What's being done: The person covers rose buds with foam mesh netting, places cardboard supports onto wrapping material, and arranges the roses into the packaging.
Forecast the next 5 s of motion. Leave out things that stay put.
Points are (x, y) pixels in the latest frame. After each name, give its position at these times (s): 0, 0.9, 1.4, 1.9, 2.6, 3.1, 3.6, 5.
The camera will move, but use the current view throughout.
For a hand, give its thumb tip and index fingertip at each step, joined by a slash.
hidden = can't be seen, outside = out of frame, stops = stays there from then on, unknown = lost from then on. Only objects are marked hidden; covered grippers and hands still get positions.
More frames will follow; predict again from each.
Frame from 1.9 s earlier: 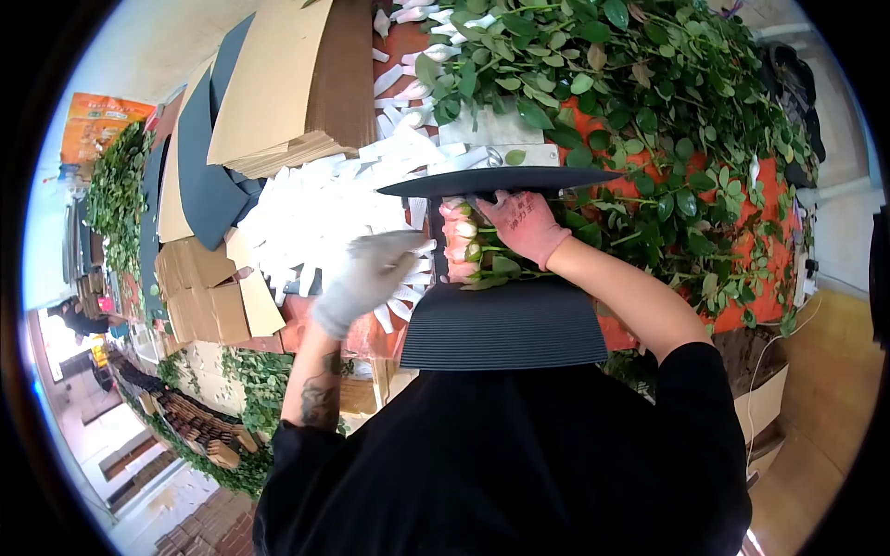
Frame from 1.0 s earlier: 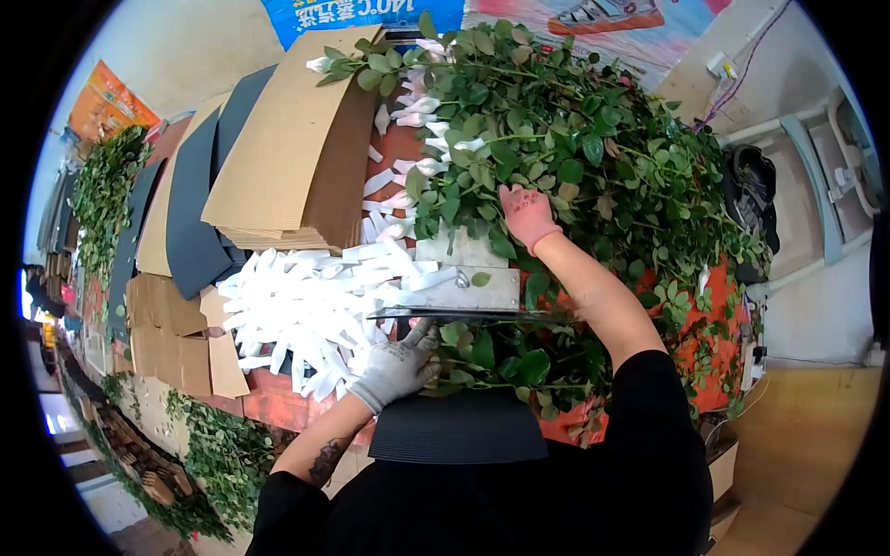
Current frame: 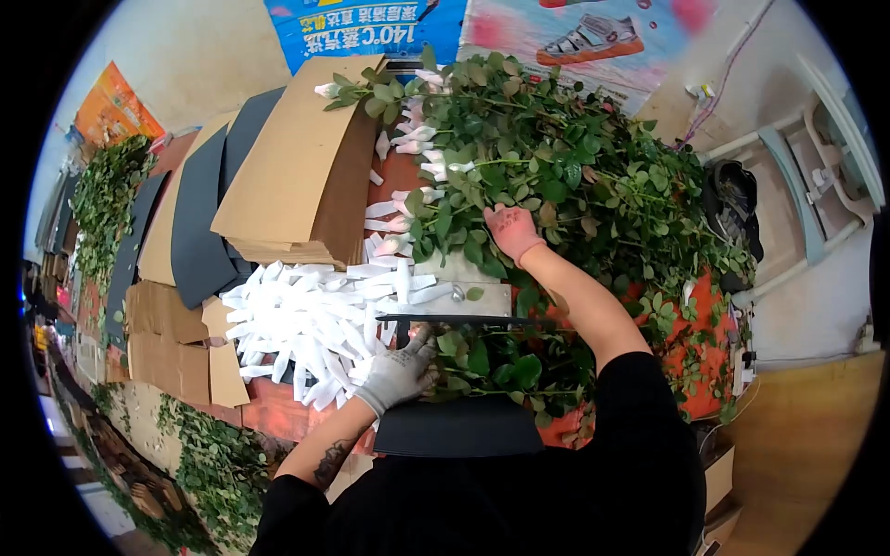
long-stemmed pink rose: (521, 222) (818, 209) (827, 227) (639, 240) (552, 349) (514, 339) (495, 328) (494, 350)
white foam mesh sleeve: hidden hidden hidden (539, 210) (464, 358) (448, 335) (424, 330) (421, 332)
left hand: (432, 374)/(429, 345) (431, 377)/(430, 342) (433, 375)/(430, 342) (431, 376)/(432, 338) (431, 379)/(428, 344) (430, 379)/(425, 345) (430, 386)/(427, 356) (408, 333)/(407, 328)

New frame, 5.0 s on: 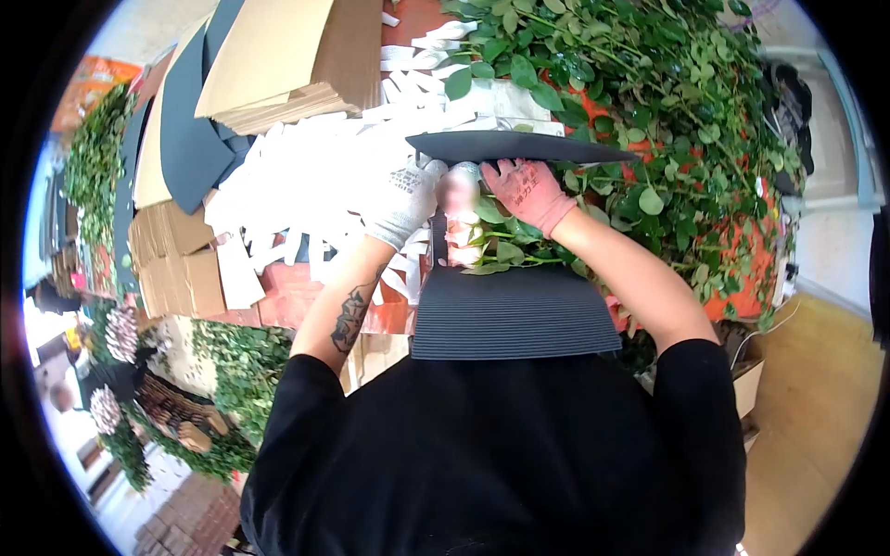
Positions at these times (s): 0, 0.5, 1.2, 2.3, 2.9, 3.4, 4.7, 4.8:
left hand: (442, 180)/(440, 174) (441, 189)/(434, 180) (397, 199)/(400, 183) (450, 215)/(464, 199) (490, 244)/(505, 199) (491, 244)/(503, 201) (505, 235)/(517, 196) (407, 214)/(415, 196)
right hand: (498, 182)/(489, 165) (498, 180)/(489, 163) (498, 178)/(485, 161) (527, 265)/(508, 230) (737, 167)/(744, 159) (738, 163)/(743, 146) (760, 168)/(764, 151) (766, 161)/(777, 134)

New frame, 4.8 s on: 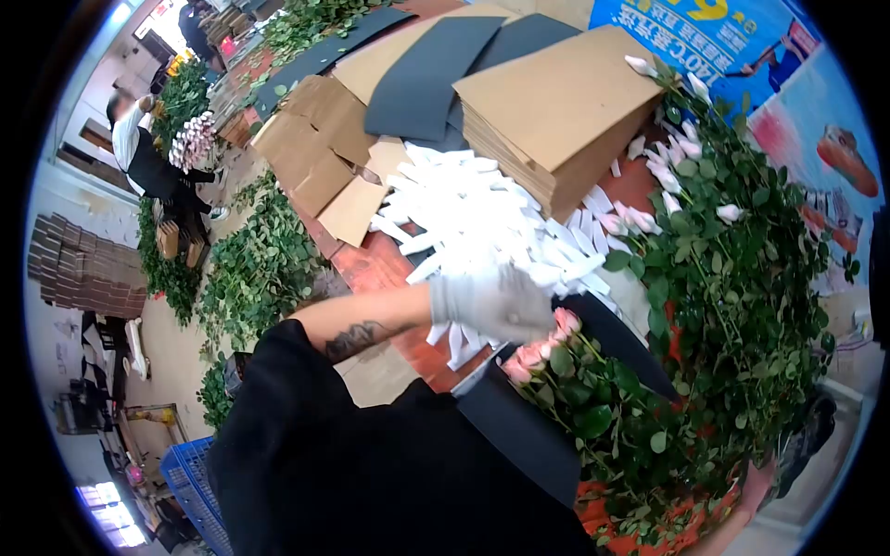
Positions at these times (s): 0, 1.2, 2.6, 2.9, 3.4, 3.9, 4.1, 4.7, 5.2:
black corrugated wrapping sheet: (424, 76) (592, 124) (589, 362) (591, 355) (595, 345) (586, 357) (586, 357) (576, 366) (574, 362)
small brown cardboard rectangle: (352, 210) (352, 210) (350, 206) (330, 194) (557, 368) (559, 359) (566, 390) (553, 362) (545, 359)
left hand: (532, 326)/(545, 319) (485, 5)/outside (361, 237)/(341, 205) (331, 232)/(319, 184) (514, 388)/(546, 375) (508, 365)/(494, 356) (506, 362)/(496, 353) (514, 353)/(495, 355) (506, 354)/(497, 356)
right hand: (751, 464)/(775, 450) (718, 388)/(736, 330) (535, 399)/(536, 364) (538, 392)/(553, 343) (550, 371)/(559, 338) (581, 373)/(597, 356) (584, 395)/(596, 371) (570, 366)/(573, 365) (568, 365)/(568, 367)

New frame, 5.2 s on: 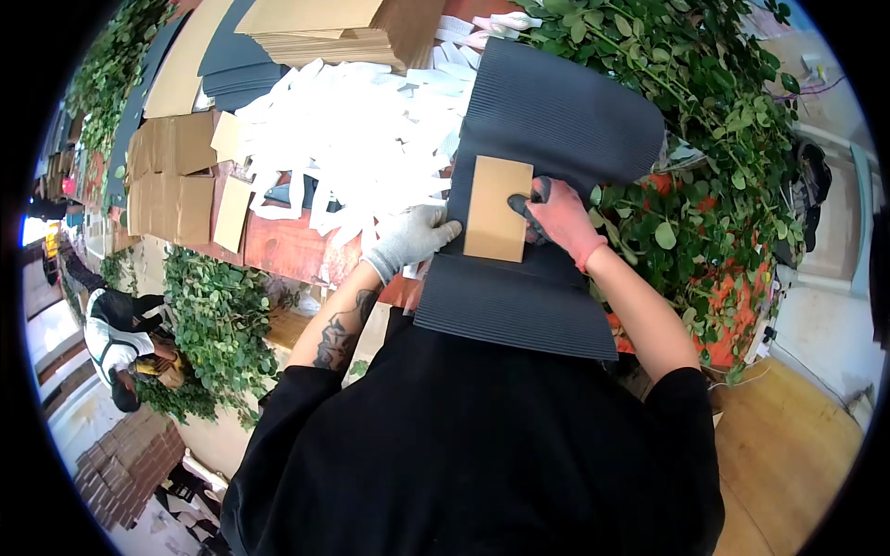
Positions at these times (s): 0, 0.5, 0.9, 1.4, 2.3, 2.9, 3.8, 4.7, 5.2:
black corrugated wrapping sheet: (531, 195) (531, 196) (533, 196) (545, 173) (541, 165) stops
bunch of roses with netted buds: hidden hidden hidden hidden (623, 16) outside outside outside outside
left hand: (455, 228)/(448, 235) (455, 226)/(442, 237) (471, 239)/(495, 191) (489, 250)/(521, 202) (502, 229)/(520, 199) (621, 174)/(640, 140) outside (518, 34)/(503, 25) outside
right hand: (526, 202)/(527, 203) (518, 205)/(529, 203) (522, 209)/(537, 197) (533, 306)/(525, 275) (597, 29)/outside (689, 14)/outside (724, 2)/outside outside (658, 8)/outside

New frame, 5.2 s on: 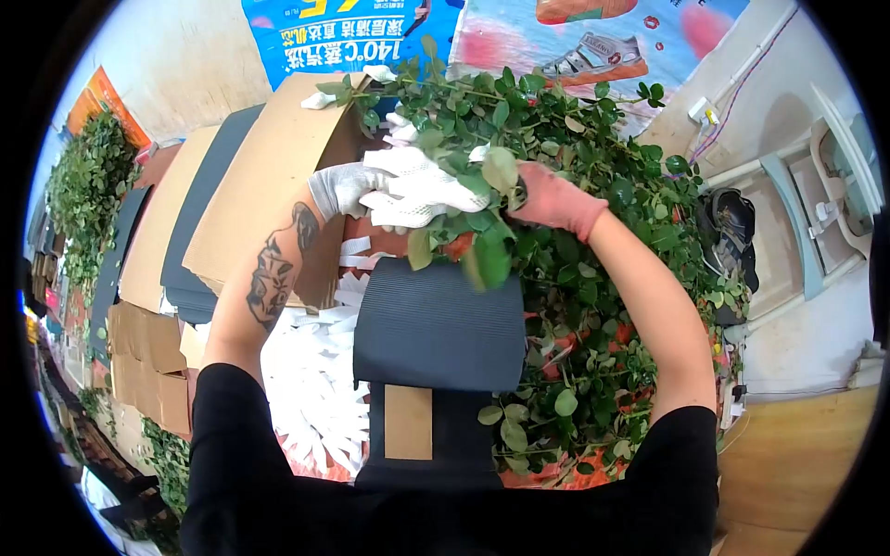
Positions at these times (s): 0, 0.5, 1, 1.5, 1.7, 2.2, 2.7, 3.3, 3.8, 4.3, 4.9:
bunch of roses with netted buds: (473, 202) (488, 209) (651, 169) (691, 211) (664, 209) (663, 195) (791, 193) (850, 228) (869, 335) hidden hidden
leafy rose with netted bud: hidden hidden hidden (604, 123) (592, 157) (559, 148) (468, 170) (518, 194) hidden hidden hidden
long leafy rose stem: hidden hidden hidden hidden hidden hidden hidden hidden (748, 236) (729, 230) (706, 223)
left hand: (393, 190)/(409, 191) (396, 192)/(423, 181) (376, 136)/(421, 137) (677, 219)/(673, 172) (636, 182)/(644, 134) (559, 142)/(572, 125) (404, 143)/(417, 139) (439, 182)/(418, 160) (596, 231)/(598, 195) unknown
right hand: (500, 210)/(490, 172) (519, 232)/(516, 197) (654, 179)/(654, 119) (698, 184)/(684, 133) (676, 187)/(671, 139) (697, 177)/(689, 136) (816, 187)/(821, 171) unknown

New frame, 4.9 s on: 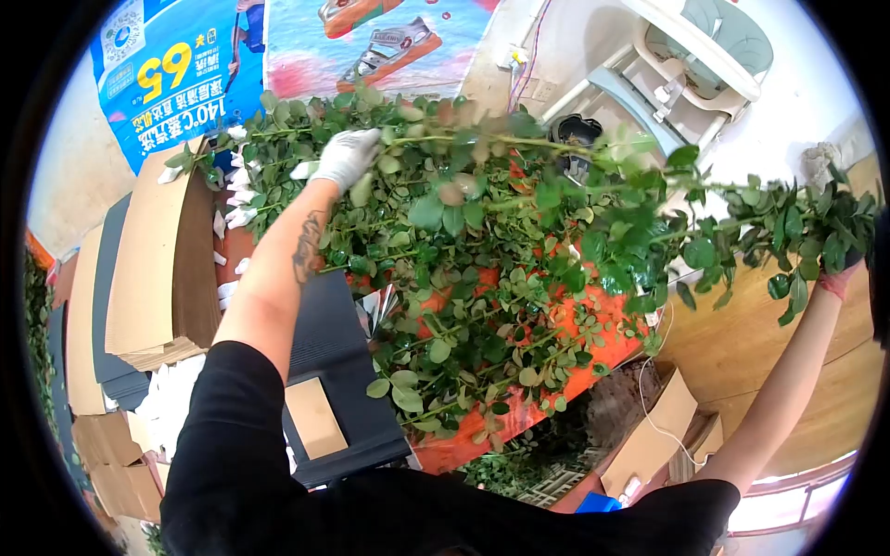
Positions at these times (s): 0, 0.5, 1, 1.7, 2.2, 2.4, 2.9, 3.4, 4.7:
bunch of roses with netted buds: (786, 222) (777, 226) (398, 356) (335, 407) (345, 396) (338, 399) (336, 407) (346, 410) (364, 406)
long leafy rose stem: (508, 143) (423, 160) hidden hidden hidden hidden hidden hidden hidden
left hand: (378, 146)/(373, 143) (331, 198)/(334, 191) (310, 498)/(313, 468) (289, 431)/(281, 406) (284, 409)/(284, 396) (284, 408)/(285, 394) (290, 432)/(284, 402) (295, 441)/(290, 418) (305, 438)/(302, 429)
right hand: (845, 218)/(849, 201) (858, 229)/(855, 206) (449, 357)/(411, 330) (369, 427)/(359, 383) (366, 426)/(349, 418) (349, 435)/(338, 431) (335, 412)/(322, 387) (335, 426)/(319, 401) (333, 399)/(332, 396)

